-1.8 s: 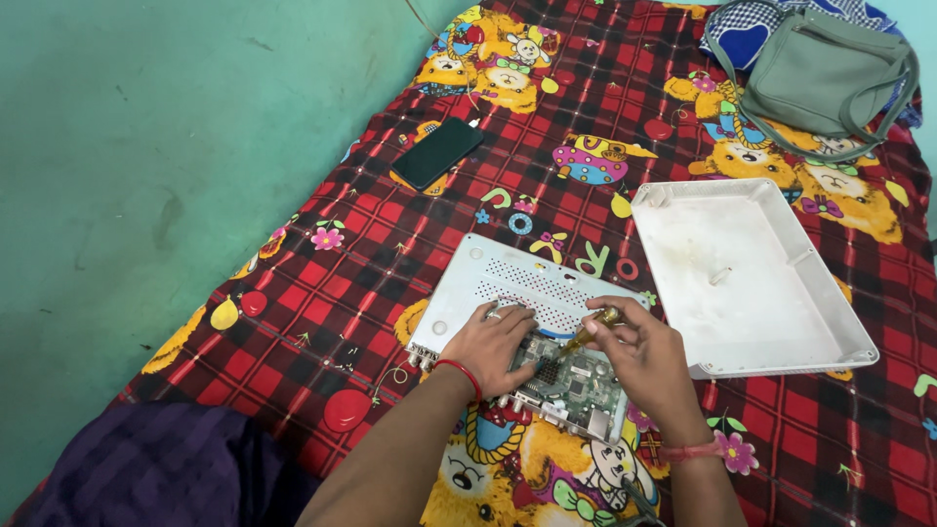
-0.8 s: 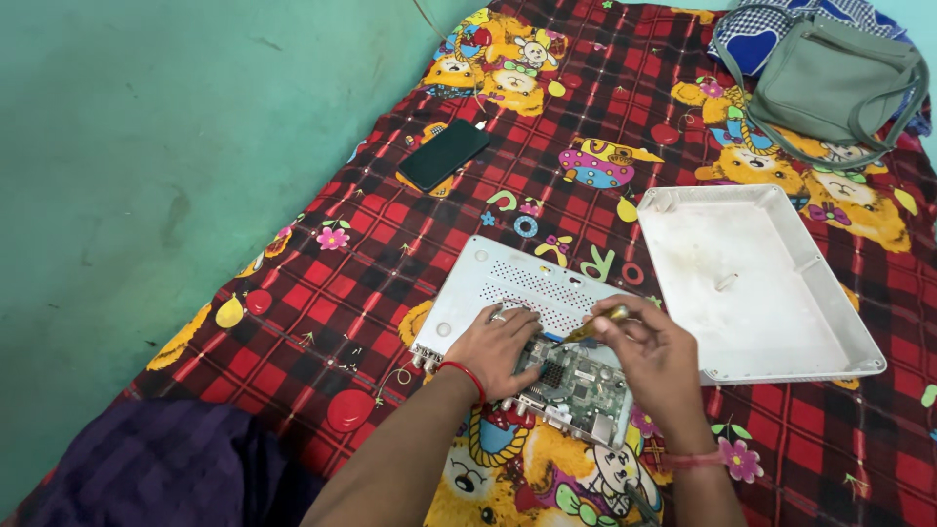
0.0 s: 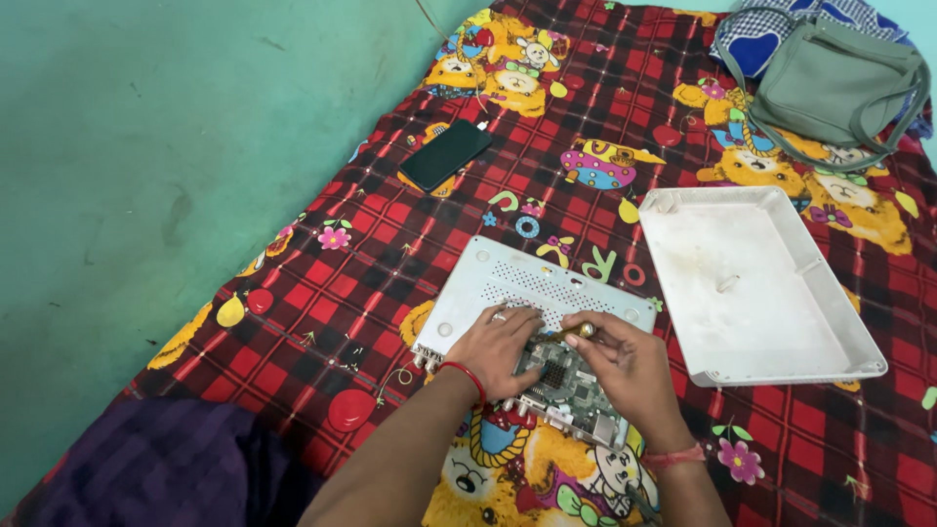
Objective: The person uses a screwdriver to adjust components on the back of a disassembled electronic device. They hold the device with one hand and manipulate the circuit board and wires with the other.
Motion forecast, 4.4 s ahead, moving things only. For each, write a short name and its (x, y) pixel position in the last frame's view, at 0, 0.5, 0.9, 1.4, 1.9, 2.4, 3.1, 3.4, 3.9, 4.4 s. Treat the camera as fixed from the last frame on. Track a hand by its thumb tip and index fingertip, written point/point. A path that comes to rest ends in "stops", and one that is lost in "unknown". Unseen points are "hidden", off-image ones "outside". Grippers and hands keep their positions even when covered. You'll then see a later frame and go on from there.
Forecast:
left hand: (538, 373)/(537, 321) (515, 341)/(523, 306) (510, 337)/(514, 304) stops
right hand: (572, 343)/(566, 324) (577, 344)/(571, 327) (576, 342)/(573, 324) (577, 341)/(573, 322) (574, 336)/(570, 316) (569, 335)/(570, 317) (585, 330)/(591, 316) (575, 334)/(578, 314) (573, 333)/(570, 312) (569, 335)/(570, 317)

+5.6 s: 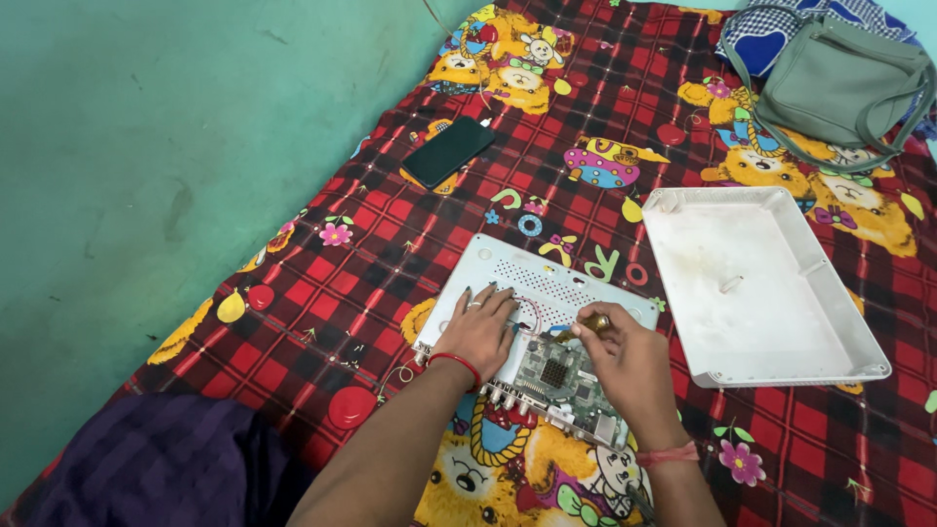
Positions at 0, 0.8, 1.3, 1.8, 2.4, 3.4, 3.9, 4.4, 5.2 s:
yellow-handled screwdriver: (578, 328) (577, 332) (604, 330) (630, 344) (627, 349) (608, 352) (603, 356) (579, 358) (602, 359)
right hand: (576, 328)/(581, 316) (573, 330)/(582, 323) (605, 322)/(615, 313) (622, 339)/(630, 327) (624, 343)/(629, 334) (605, 347)/(606, 341) (591, 354)/(598, 347) (568, 362)/(575, 356) (592, 355)/(600, 351)

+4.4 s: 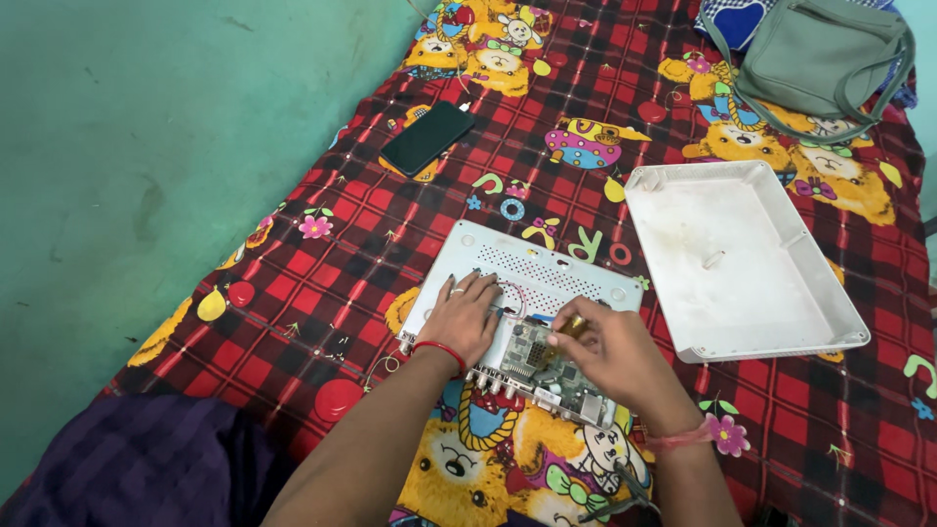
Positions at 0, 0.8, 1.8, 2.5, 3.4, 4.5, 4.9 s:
yellow-handled screwdriver: (561, 338) (583, 338) (615, 337) (618, 328) (632, 287) (605, 299) (610, 287)
right hand: (550, 342)/(558, 336) (574, 335)/(581, 330) (623, 323)/(628, 316) (623, 317)/(631, 309) (646, 285)/(656, 272) (625, 286)/(624, 277) (639, 276)/(642, 265)

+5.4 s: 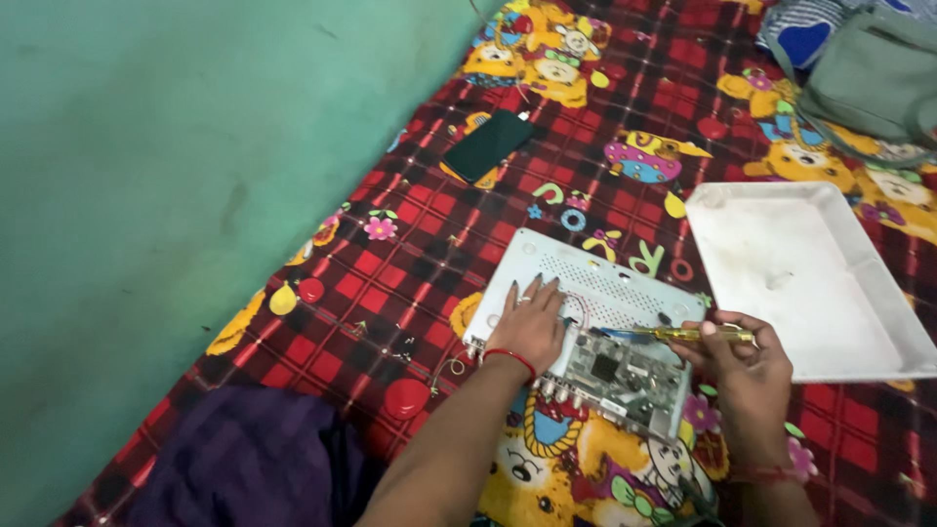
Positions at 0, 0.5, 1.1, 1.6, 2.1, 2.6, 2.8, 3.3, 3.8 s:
yellow-handled screwdriver: (682, 334) (710, 381) (687, 371) (719, 396) (715, 406) (726, 415) (732, 433) (622, 410) (590, 425)
white device chassis with circuit board: (586, 325) (601, 334) (604, 324) (605, 323) (610, 332) (607, 331) (609, 333) (607, 337) (597, 331)
left hand: (560, 323)/(560, 293) (557, 289)/(550, 256) (525, 276)/(495, 255) (511, 304)/(497, 272) (509, 380)/(475, 301) (505, 385)/(475, 302) (503, 384)/(474, 301) (509, 389)/(478, 311) (510, 399)/(476, 341)
right hand: (710, 328)/(719, 317) (759, 383)/(745, 381) (742, 368)/(716, 363) (800, 381)/(762, 378) (798, 395)/(762, 390) (813, 399)/(778, 393) (835, 432)/(797, 416) (647, 406)/(644, 405) (598, 424)/(605, 418)

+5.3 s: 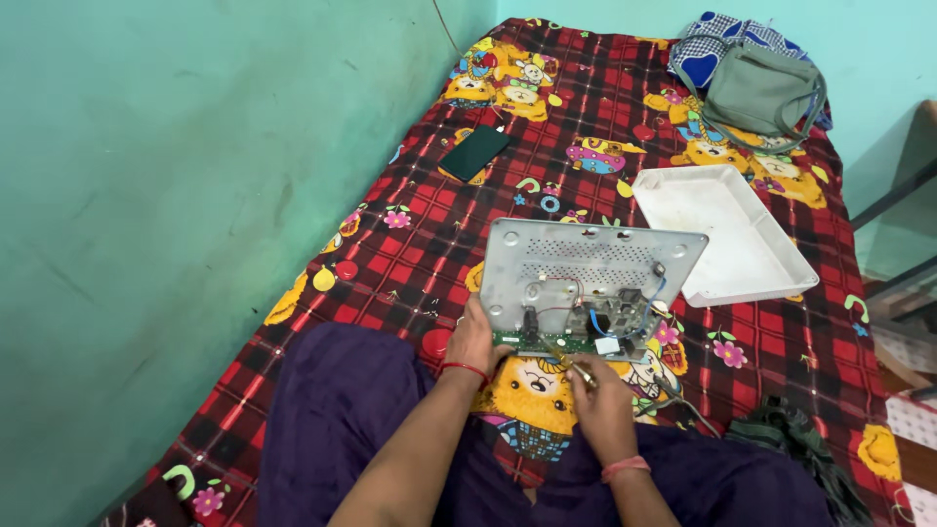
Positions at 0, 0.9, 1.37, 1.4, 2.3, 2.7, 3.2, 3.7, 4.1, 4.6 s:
yellow-handled screwdriver: (572, 367) (687, 300) (674, 269) (673, 263) (572, 254) (576, 255) (574, 265) (568, 263) (564, 268) (558, 268)
white device chassis with circuit board: (586, 291) (602, 272) (607, 259) (609, 256) (590, 224) (579, 223) (567, 214) stops
left hand: (511, 350)/(476, 295) (514, 329)/(485, 269) (519, 312)/(492, 253) (519, 311)/(493, 249) (529, 293)/(494, 242) (525, 290)/(493, 243) stops
right hand: (572, 372)/(578, 359) (694, 316)/(698, 303) (682, 280)/(680, 269) (682, 278)/(680, 266) (570, 262)/(576, 242) (579, 260)/(589, 247) (575, 267)/(577, 257) (576, 268)/(590, 234) (572, 275)/(579, 245) (565, 280)/(568, 252)

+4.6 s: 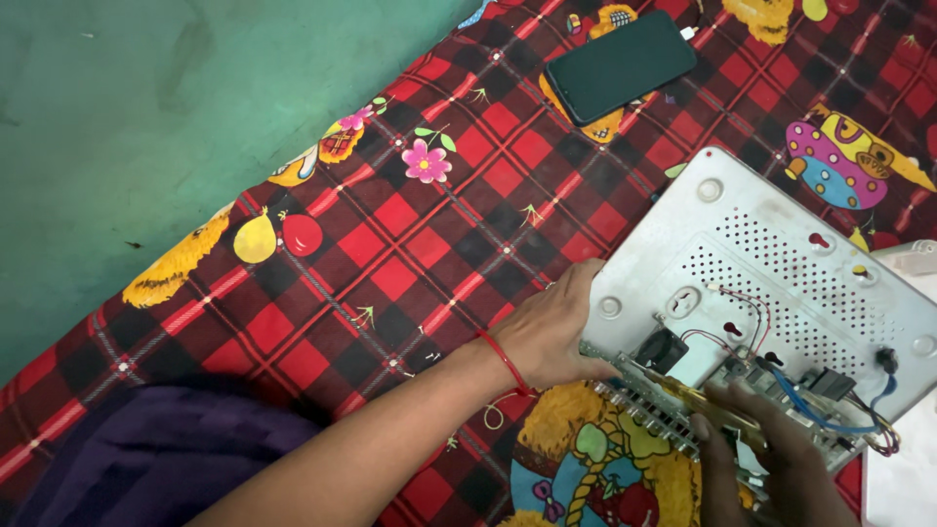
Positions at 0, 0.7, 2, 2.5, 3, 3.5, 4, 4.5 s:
yellow-handled screwdriver: (700, 401) (691, 400) (706, 402) (725, 395) (699, 399) (690, 396) stops
right hand: (699, 426)/(741, 395) (701, 427)/(741, 389) (726, 428)/(760, 399) (765, 423)/(791, 401) (718, 419)/(747, 391) (702, 422)/(718, 388) (712, 425)/(721, 392) (710, 426)/(718, 394)

